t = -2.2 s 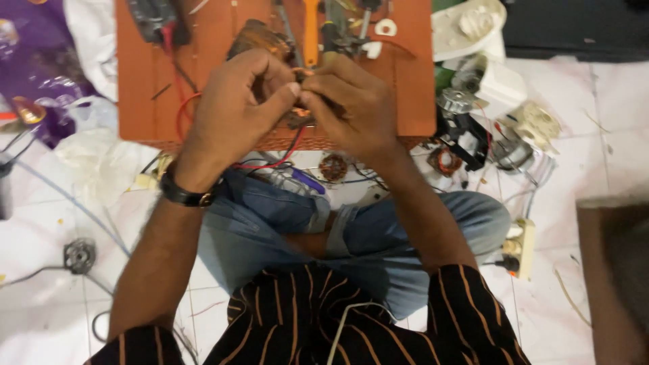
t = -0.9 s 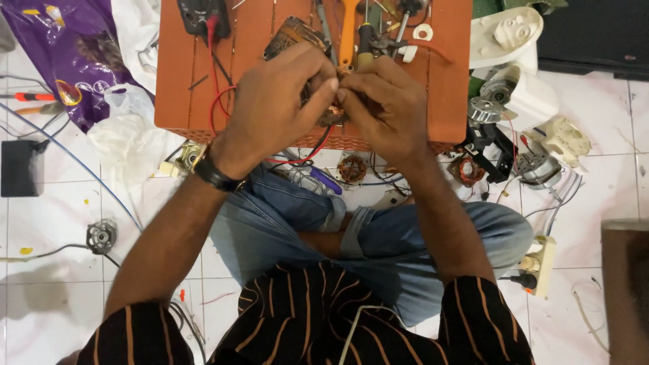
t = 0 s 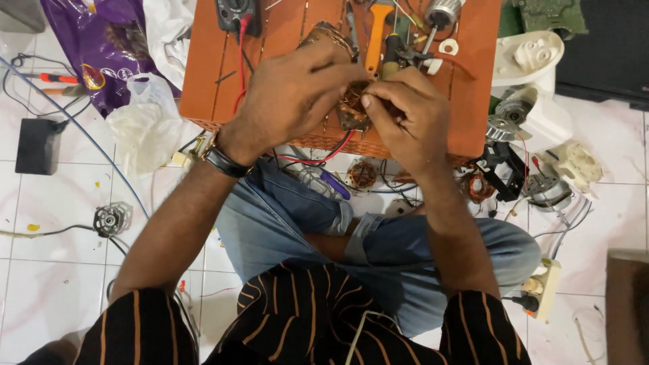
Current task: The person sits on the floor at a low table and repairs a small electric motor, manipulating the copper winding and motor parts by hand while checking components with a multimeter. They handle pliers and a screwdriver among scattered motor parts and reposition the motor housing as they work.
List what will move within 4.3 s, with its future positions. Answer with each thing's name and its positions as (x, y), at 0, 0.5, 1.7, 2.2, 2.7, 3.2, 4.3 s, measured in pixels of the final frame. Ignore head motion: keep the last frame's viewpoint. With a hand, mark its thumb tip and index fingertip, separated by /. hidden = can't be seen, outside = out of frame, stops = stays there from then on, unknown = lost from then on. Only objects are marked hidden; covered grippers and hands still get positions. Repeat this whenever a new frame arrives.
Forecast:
copper-wound motor stator: (354, 103) (354, 112) (363, 109) (355, 92) (335, 87) (333, 89) (346, 88)
left hand: (341, 84)/(367, 74) (350, 92)/(360, 81) (359, 93)/(363, 85) (350, 116)/(347, 81) (336, 110)/(328, 69) (326, 113)/(325, 78) (348, 86)/(342, 72)
right hand: (365, 98)/(365, 91) (363, 101)/(367, 93) (373, 96)/(376, 85) (375, 85)/(374, 80) (386, 62)/(385, 52) (361, 44)/(359, 33) (359, 49)/(355, 45)

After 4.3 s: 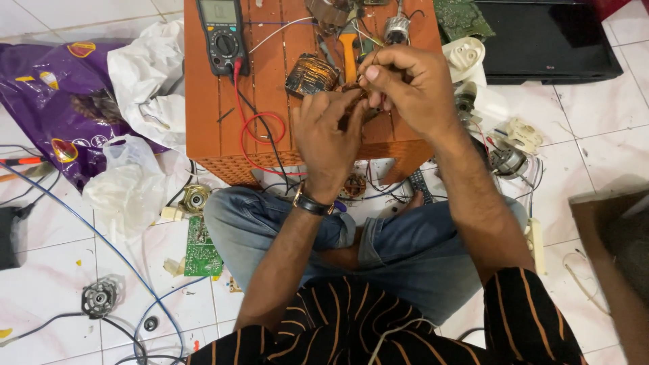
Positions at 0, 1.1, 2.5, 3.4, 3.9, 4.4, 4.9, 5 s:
left hand: (364, 102)/(358, 92) (365, 109)/(367, 107) (367, 103)/(367, 99) (364, 96)/(365, 108) (364, 105)/(361, 96) (373, 100)/(366, 86) stops
right hand: (369, 72)/(365, 70) (380, 64)/(376, 61) (380, 64)/(374, 60) (388, 51)/(383, 50) (386, 55)/(383, 52) (382, 56)/(380, 56) stops

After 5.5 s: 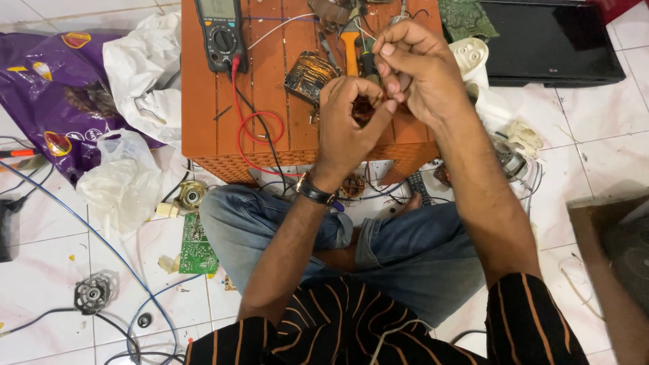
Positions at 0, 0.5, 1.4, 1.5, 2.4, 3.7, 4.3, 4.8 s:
left hand: (393, 106)/(376, 106) (378, 92)/(375, 98) (377, 91)/(378, 92) (371, 81)/(371, 63) unknown
right hand: (383, 48)/(381, 48) (389, 48)/(386, 47) (406, 28)/(400, 22) (404, 29)/(399, 22) (395, 46)/(397, 40) (340, 36)/(340, 38) (351, 24)/(351, 26) (391, 68)/(393, 63)

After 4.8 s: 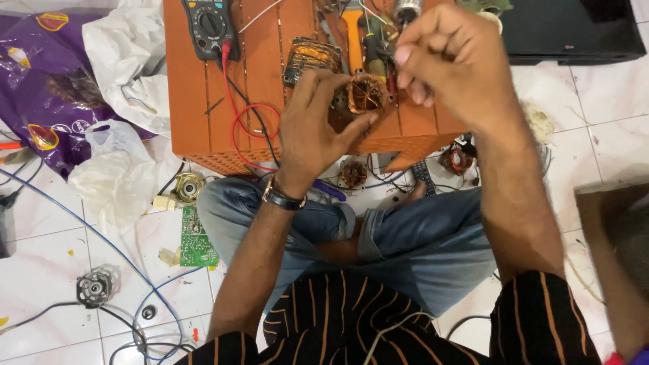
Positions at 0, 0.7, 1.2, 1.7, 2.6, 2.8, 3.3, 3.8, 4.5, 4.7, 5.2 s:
copper-wound motor stator: (365, 98) (370, 98) (373, 107) (372, 111) (368, 105) (365, 103) (363, 108) (359, 106) (364, 110) (364, 111) (364, 116)
left hand: (375, 113)/(349, 77) (376, 123)/(392, 104) (387, 67)/(402, 46) (364, 79)/(361, 104) (359, 108)/(362, 80) (357, 110)/(360, 81) (357, 111)/(360, 82) (350, 70)/(351, 66) (353, 80)/(366, 74) (353, 82)/(366, 75) (354, 84)/(362, 78)
right hand: (400, 51)/(402, 44) (416, 44)/(421, 37) (401, 65)/(399, 61) (388, 90)/(393, 87) (388, 92)/(393, 92) (388, 91)/(392, 92) (382, 87)/(387, 85) (380, 88)/(385, 89) (378, 89)/(384, 87) (379, 91)/(383, 89) (372, 99)/(384, 88)

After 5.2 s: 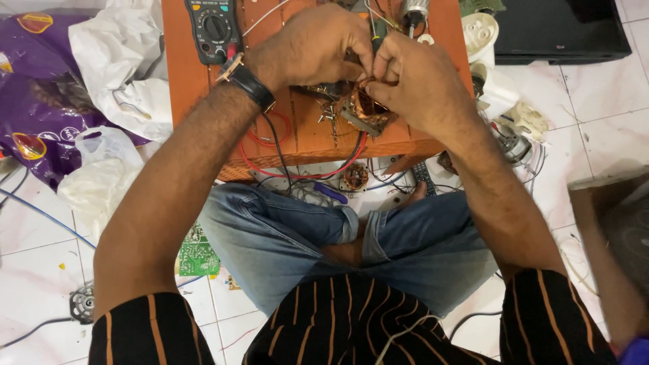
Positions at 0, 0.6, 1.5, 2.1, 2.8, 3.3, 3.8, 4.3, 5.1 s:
copper-wound motor stator: (367, 106) (368, 105) (368, 102) (369, 101) (373, 97) (374, 97) (372, 96) (374, 94) hidden
left hand: (356, 74)/(365, 68) (357, 71)/(358, 74) (351, 68)/(357, 70) (353, 69)/(355, 63) (347, 31)/(357, 22) (361, 48)/(360, 47) (326, 7)/(339, 1) (361, 50)/(360, 56) (404, 81)/(422, 68)
right hand: (375, 89)/(387, 78) (385, 78)/(384, 71) (389, 82)/(395, 91) (384, 87)/(385, 85) (389, 90)/(386, 65) (389, 93)/(388, 64) (385, 93)/(387, 69) (388, 91)/(389, 66) (391, 90)/(392, 83)

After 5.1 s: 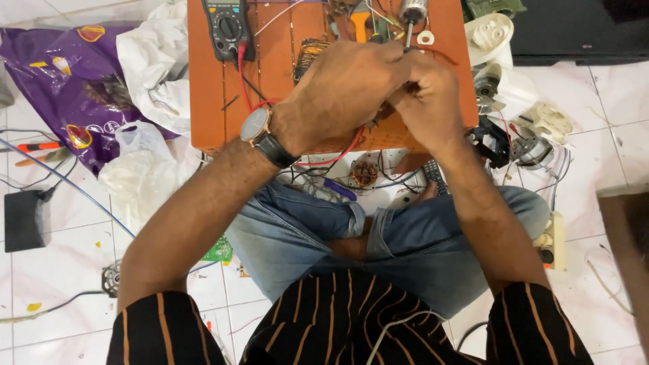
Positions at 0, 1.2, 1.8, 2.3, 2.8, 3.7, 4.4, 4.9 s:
copper-wound motor stator: hidden (368, 97) (369, 97) (374, 96) (378, 95) (390, 97) (396, 101) hidden
left hand: (386, 81)/(401, 68) (369, 129)/(378, 67) (367, 127)/(376, 64) (379, 119)/(374, 61) (387, 119)/(375, 67) (390, 114)/(389, 109) (394, 117)/(380, 119) (401, 99)/(394, 103)
right hand: (382, 90)/(381, 84) (393, 104)/(387, 127) (395, 105)/(386, 126) (405, 117)/(389, 119) (388, 131)/(373, 133) (406, 126)/(390, 128) (397, 139)/(381, 142) (367, 147)/(360, 149)

